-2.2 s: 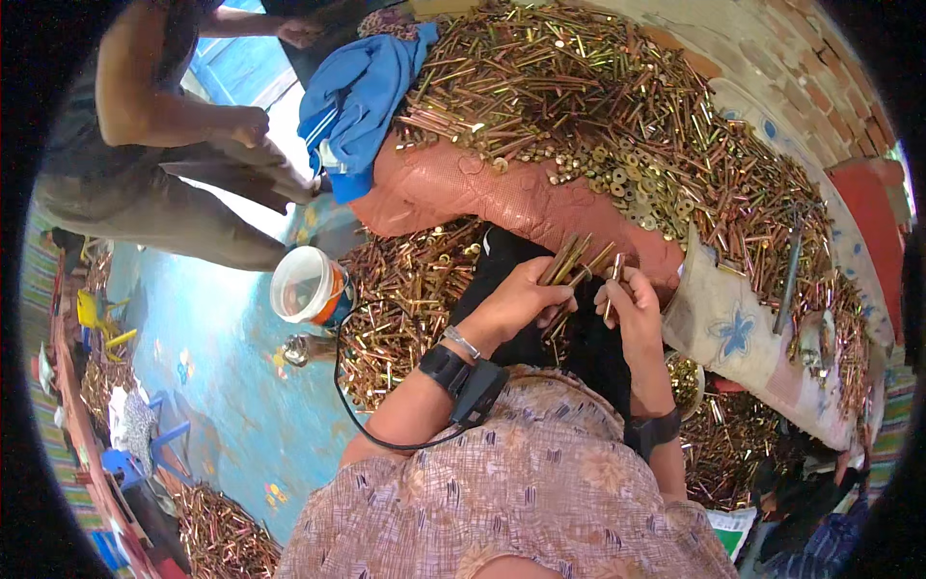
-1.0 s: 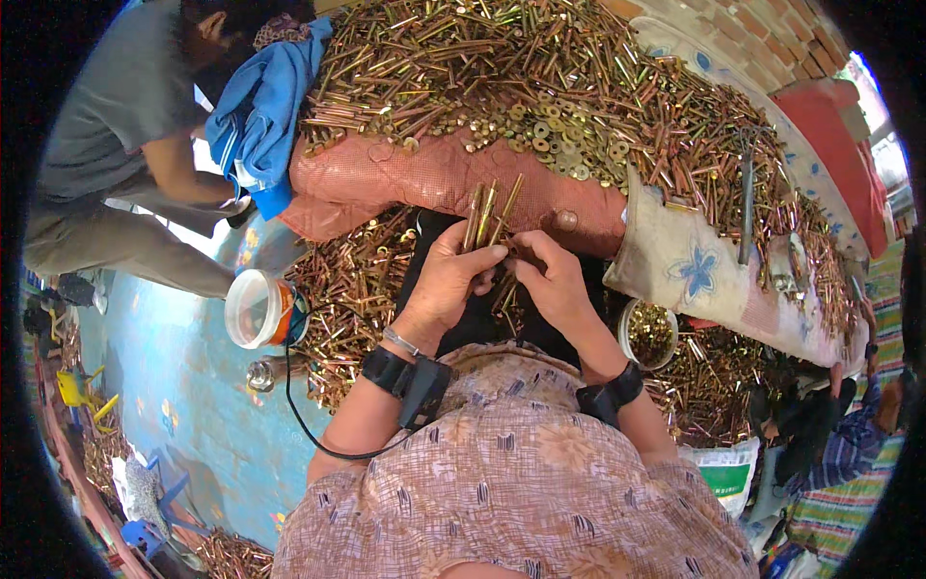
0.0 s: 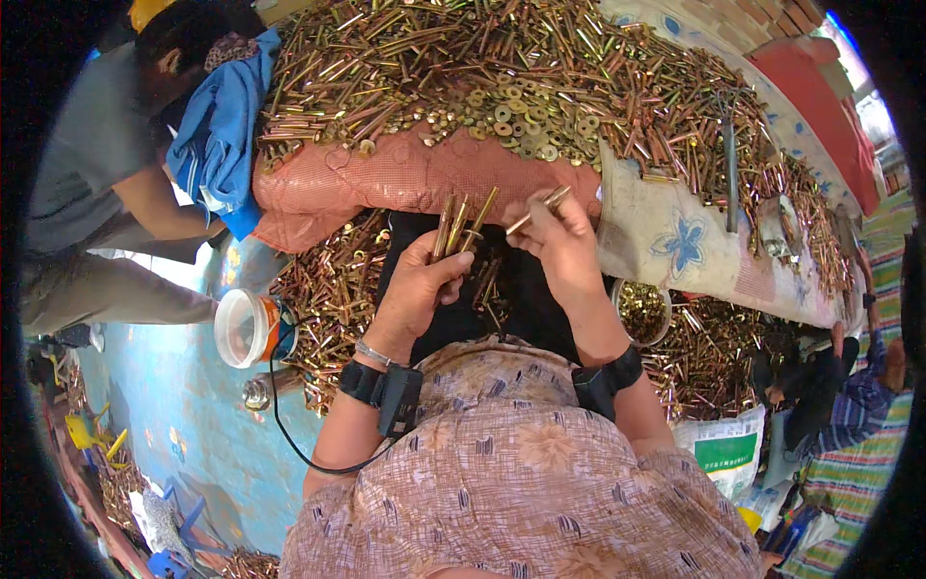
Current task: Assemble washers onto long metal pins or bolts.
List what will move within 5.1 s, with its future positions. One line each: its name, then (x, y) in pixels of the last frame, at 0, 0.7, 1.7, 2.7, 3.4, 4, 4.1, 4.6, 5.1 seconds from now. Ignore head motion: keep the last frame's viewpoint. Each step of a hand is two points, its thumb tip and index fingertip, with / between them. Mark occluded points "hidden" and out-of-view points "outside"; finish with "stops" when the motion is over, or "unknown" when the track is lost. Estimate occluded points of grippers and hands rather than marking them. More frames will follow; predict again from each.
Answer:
bunch of brass-coloured anchor bolts: (449, 232) (467, 243) (466, 226) (481, 212) (480, 214) (520, 218) (521, 220) (541, 234) (537, 243)
long threaded bolt: (479, 219) (496, 239) (490, 241) (566, 179) (556, 205) (545, 229) (547, 232) (555, 253) (559, 264)
copper-coloured metal sleeve: (538, 211) (550, 203) (513, 214) (579, 161) (579, 170) (568, 205) (572, 209) (578, 228) (580, 258)
left hand: (470, 257)/(467, 248) (482, 270)/(477, 255) (484, 248)/(480, 241) (490, 224)/(498, 231) (489, 232)/(492, 238) (536, 247)/(531, 235) (536, 254)/(535, 239) (552, 268)/(549, 258) (539, 279)/(536, 263)
right hand: (530, 209)/(527, 207) (559, 193)/(552, 194) (513, 205)/(507, 206) (575, 154)/(582, 148) (568, 168)/(578, 171) (551, 206)/(546, 215) (560, 208)/(553, 217) (571, 225)/(561, 234) (578, 271)/(584, 241)

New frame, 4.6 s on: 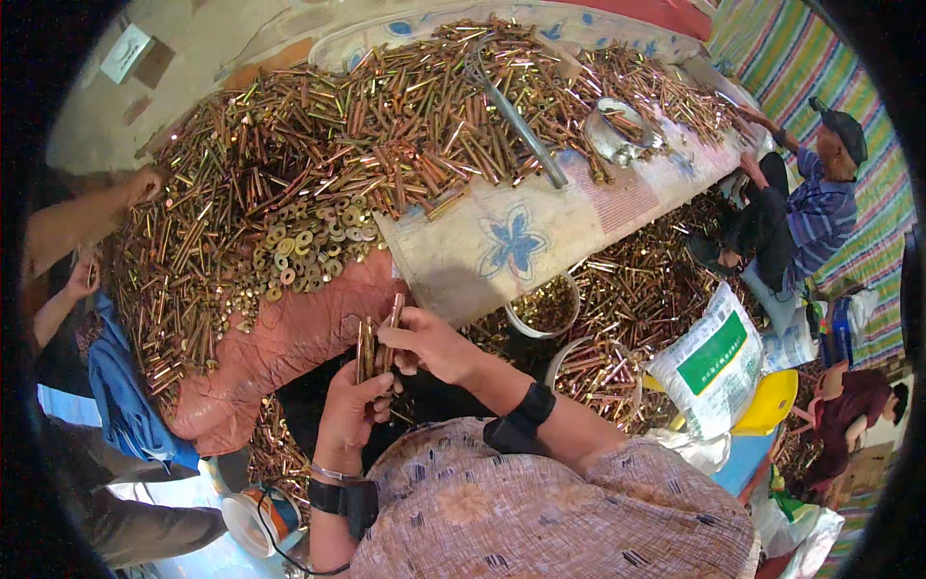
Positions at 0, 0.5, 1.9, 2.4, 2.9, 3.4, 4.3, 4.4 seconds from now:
bunch of brass-coloured anchor bolts: (366, 355) (365, 367) (337, 373) (317, 357) (330, 359) (345, 371) (328, 370) (329, 370)
long threaded bolt: (388, 362) (393, 374) (363, 370) (338, 343) (353, 342) (370, 356) (361, 376) (360, 377)
copper-coloured metal sleeve: (392, 326) (404, 357) hidden hidden hidden hidden hidden hidden
copper-coloured metal sleeve: hidden hidden hidden (457, 204) (459, 202) (402, 287) (361, 337) (359, 337)
left hand: (391, 379)/(389, 365) (385, 397)/(379, 381) (353, 398)/(349, 394) (337, 374)/(338, 366) (351, 374)/(351, 366) (370, 390)/(368, 381) (347, 379)/(353, 372) (347, 378)/(353, 370)
right hand: (382, 331)/(384, 340) (410, 370)/(399, 339) (631, 138)/(628, 130) (480, 199)/(479, 189) (457, 206)/(462, 194) (403, 283)/(402, 277) (359, 331)/(359, 331) (358, 331)/(357, 331)

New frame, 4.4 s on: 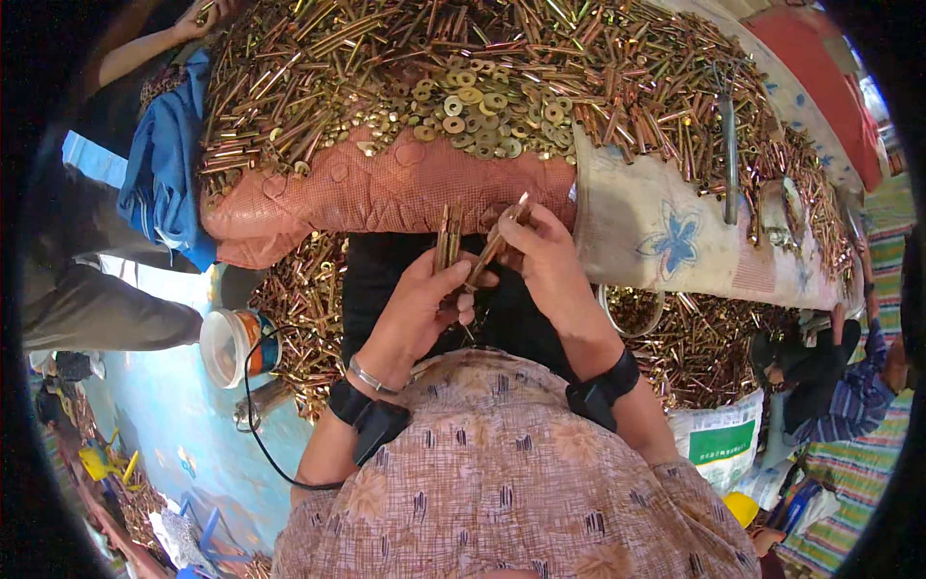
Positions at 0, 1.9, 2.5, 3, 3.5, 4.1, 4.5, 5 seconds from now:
bunch of brass-coloured anchor bolts: (449, 243) (432, 210) (435, 221) (438, 232) (439, 222) (433, 220) (425, 211) (418, 207)
long threaded bolt: (479, 269) (513, 183) (517, 183) hidden hidden (462, 226) (440, 202) (432, 200)
copper-coloured metal sleeve: (503, 229) (529, 156) (536, 145) (549, 125) (534, 156) (469, 202) (440, 202) (432, 200)
left hand: (467, 262)/(472, 258) (449, 222)/(458, 217) (454, 238)/(462, 236) (457, 252)/(463, 250) (461, 242)/(467, 233) (459, 239)/(460, 227) (448, 232)/(447, 224) (440, 224)/(441, 217)
right hand: (508, 222)/(504, 221) (521, 149)/(525, 147) (520, 114)/(523, 114) (521, 114)/(531, 114) (497, 148)/(507, 143) (461, 198)/(461, 201) (557, 95)/(556, 86) (549, 87)/(549, 76)

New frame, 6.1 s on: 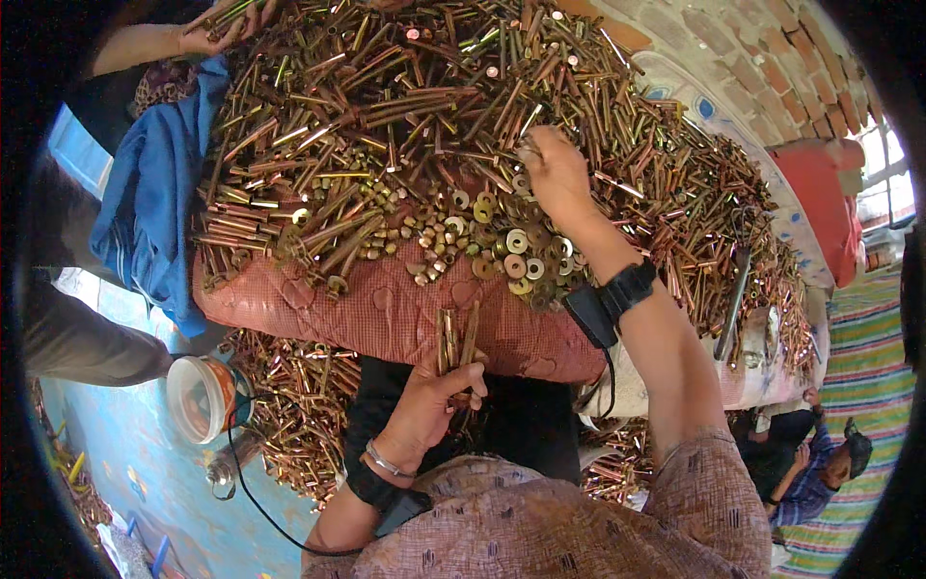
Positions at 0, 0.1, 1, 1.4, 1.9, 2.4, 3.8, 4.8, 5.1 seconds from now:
bunch of brass-coloured anchor bolts: (453, 340) (452, 341) (432, 334) (431, 332) (422, 332) (420, 330) (421, 336) (426, 339) (431, 341)
copper-coloured metal sleeve: (470, 334) (471, 335) (447, 330) (446, 327) (436, 328) (437, 322) (434, 332) (440, 335) (446, 337)
long threaded bolt: hidden hidden (480, 242) (479, 253) (479, 267) (478, 281) (460, 311) (469, 320) (477, 324)
copper-coloured metal sleeve: hidden hidden hidden hidden hidden hidden hidden (516, 259) (516, 291)
flat brass washer: hidden hidden hidden hidden hidden hidden (494, 255) (496, 267) (496, 287)
left hand: (478, 366)/(479, 357) (478, 367)/(481, 357) (466, 361)/(459, 353) (467, 357)/(456, 351) (458, 352)/(452, 345) (455, 348)/(453, 334) (455, 360)/(446, 348) (460, 365)/(453, 352) (464, 371)/(458, 358)
right hand: (522, 153)/(526, 137) (531, 149)/(538, 137) (498, 184)/(502, 173) (478, 221)/(489, 213) (483, 239)/(485, 221) (473, 293)/(483, 265) (493, 277)/(498, 257) (501, 268)/(510, 264) (497, 293)/(500, 288)

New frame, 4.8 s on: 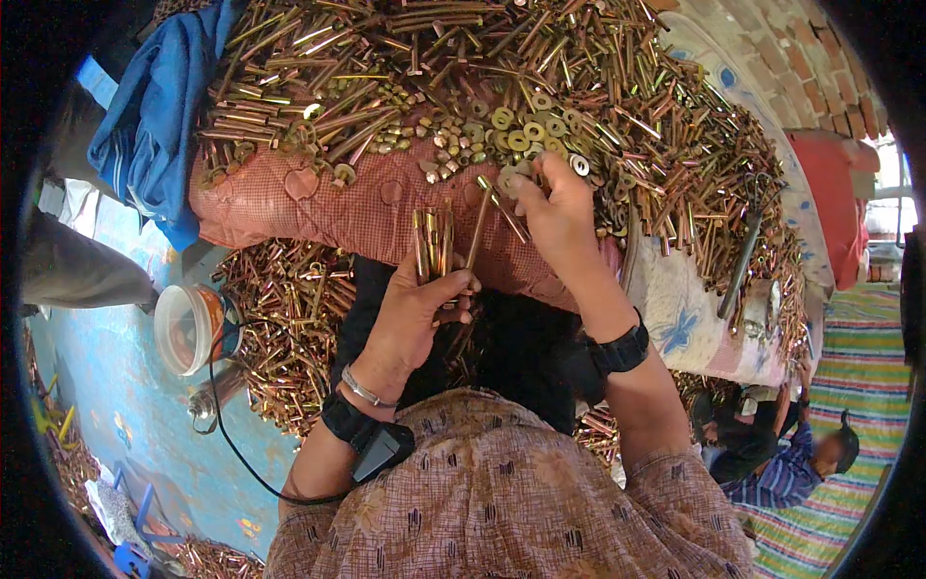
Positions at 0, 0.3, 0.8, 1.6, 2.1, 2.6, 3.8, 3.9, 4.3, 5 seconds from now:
bunch of brass-coloured anchor bolts: (433, 243) (438, 244) (451, 264) (442, 249) (444, 238) (434, 235) (433, 253) stops
copper-coloured metal sleeve: (447, 240) (454, 242) (467, 260) hidden hidden hidden hidden hidden hidden hidden
long threaded bolt: (477, 232) (486, 235) (500, 256) (485, 249) (464, 231) (456, 229) (457, 245) stops
copper-coloured metal sleeve: (532, 174) (532, 201) (552, 201) (495, 224) (464, 233) (455, 231) (457, 250) stops
flat brass washer: (511, 179) (511, 195) (496, 266) (481, 291) hidden hidden hidden hidden hidden hidden
long threaded bolt: hidden hidden hidden hidden (506, 75) (519, 92) (479, 238) (477, 239) (477, 238) (486, 252)
copper-coloured metal sleeve: (503, 210) (503, 210) (503, 210) (503, 210) (503, 210) (503, 210) (554, 163) (546, 164) (542, 183) (536, 218)
flat brass washer: hidden hidden (512, 177) (512, 177) (512, 177) (512, 177) (512, 177) (512, 177) (509, 183) (513, 207)
left hand: (466, 273)/(459, 261) (470, 278)/(465, 266) (478, 298)/(472, 282) (476, 276)/(472, 255) (471, 274)/(475, 251) (464, 268)/(470, 249) (466, 288)/(463, 267) (464, 287)/(460, 266) (463, 287)/(459, 265) (464, 298)/(461, 277)
right hand: (516, 181)/(525, 178) (512, 201)/(515, 196) (576, 172)/(566, 172) (489, 223)/(481, 230) (534, 85)/(541, 76) (535, 106)/(549, 94) (543, 168)/(542, 157) (534, 170)/(537, 153) (523, 183)/(528, 165) (514, 224)/(521, 222)

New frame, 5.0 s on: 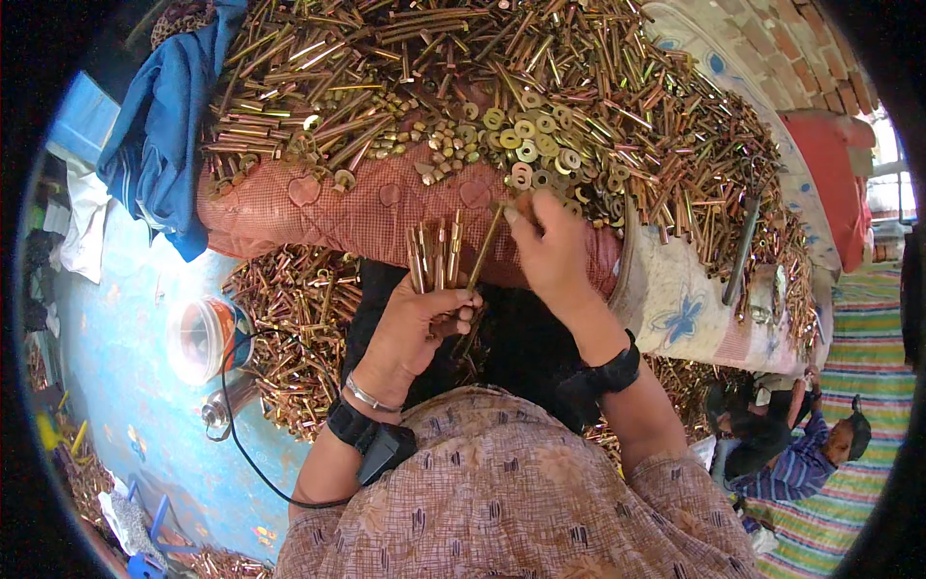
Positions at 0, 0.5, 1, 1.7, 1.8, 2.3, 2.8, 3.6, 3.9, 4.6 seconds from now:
bunch of brass-coloured anchor bolts: (434, 255) (435, 261) (429, 263) (367, 272) (359, 273) (327, 293) (314, 327) (296, 354) stops
long threaded bolt: (456, 248) (459, 255) (453, 255) (387, 262) (380, 263) (351, 284) (336, 319) hidden hidden hidden
copper-coloured metal sleeve: (456, 252) (458, 259) (453, 259) (387, 266) (380, 267) (351, 288) (335, 323) hidden hidden hidden
long threaded bolt: (485, 248) (488, 255) (481, 270) (421, 258) (414, 260) (386, 286) (369, 327) (349, 352) stops
copper-coloured metal sleeve: (531, 213) (547, 187) (506, 219) (422, 264) (413, 266) (386, 290) (368, 329) (348, 355) stops
flat brass washer: (506, 203) (483, 263) (477, 269) hidden hidden hidden hidden hidden hidden hidden
small brass hex nut: hidden hidden hidden (431, 176) (433, 177) (415, 252) (394, 293) (372, 321) (371, 323) (365, 326)
left hand: (465, 293)/(462, 273) (468, 299)/(463, 278) (464, 300)/(456, 279) (408, 300)/(402, 289) (399, 301)/(393, 291) (365, 325)/(356, 314) (345, 364)/(333, 349) (328, 386)/(316, 374) stops
right hand: (510, 219)/(517, 217) (554, 177)/(541, 168) (507, 202)/(500, 198) (444, 177)/(447, 168) (439, 177)/(439, 161) (422, 256)/(416, 243) (396, 298)/(390, 285) (366, 311)/(370, 316) (364, 312)/(369, 320) (355, 315)/(371, 321)

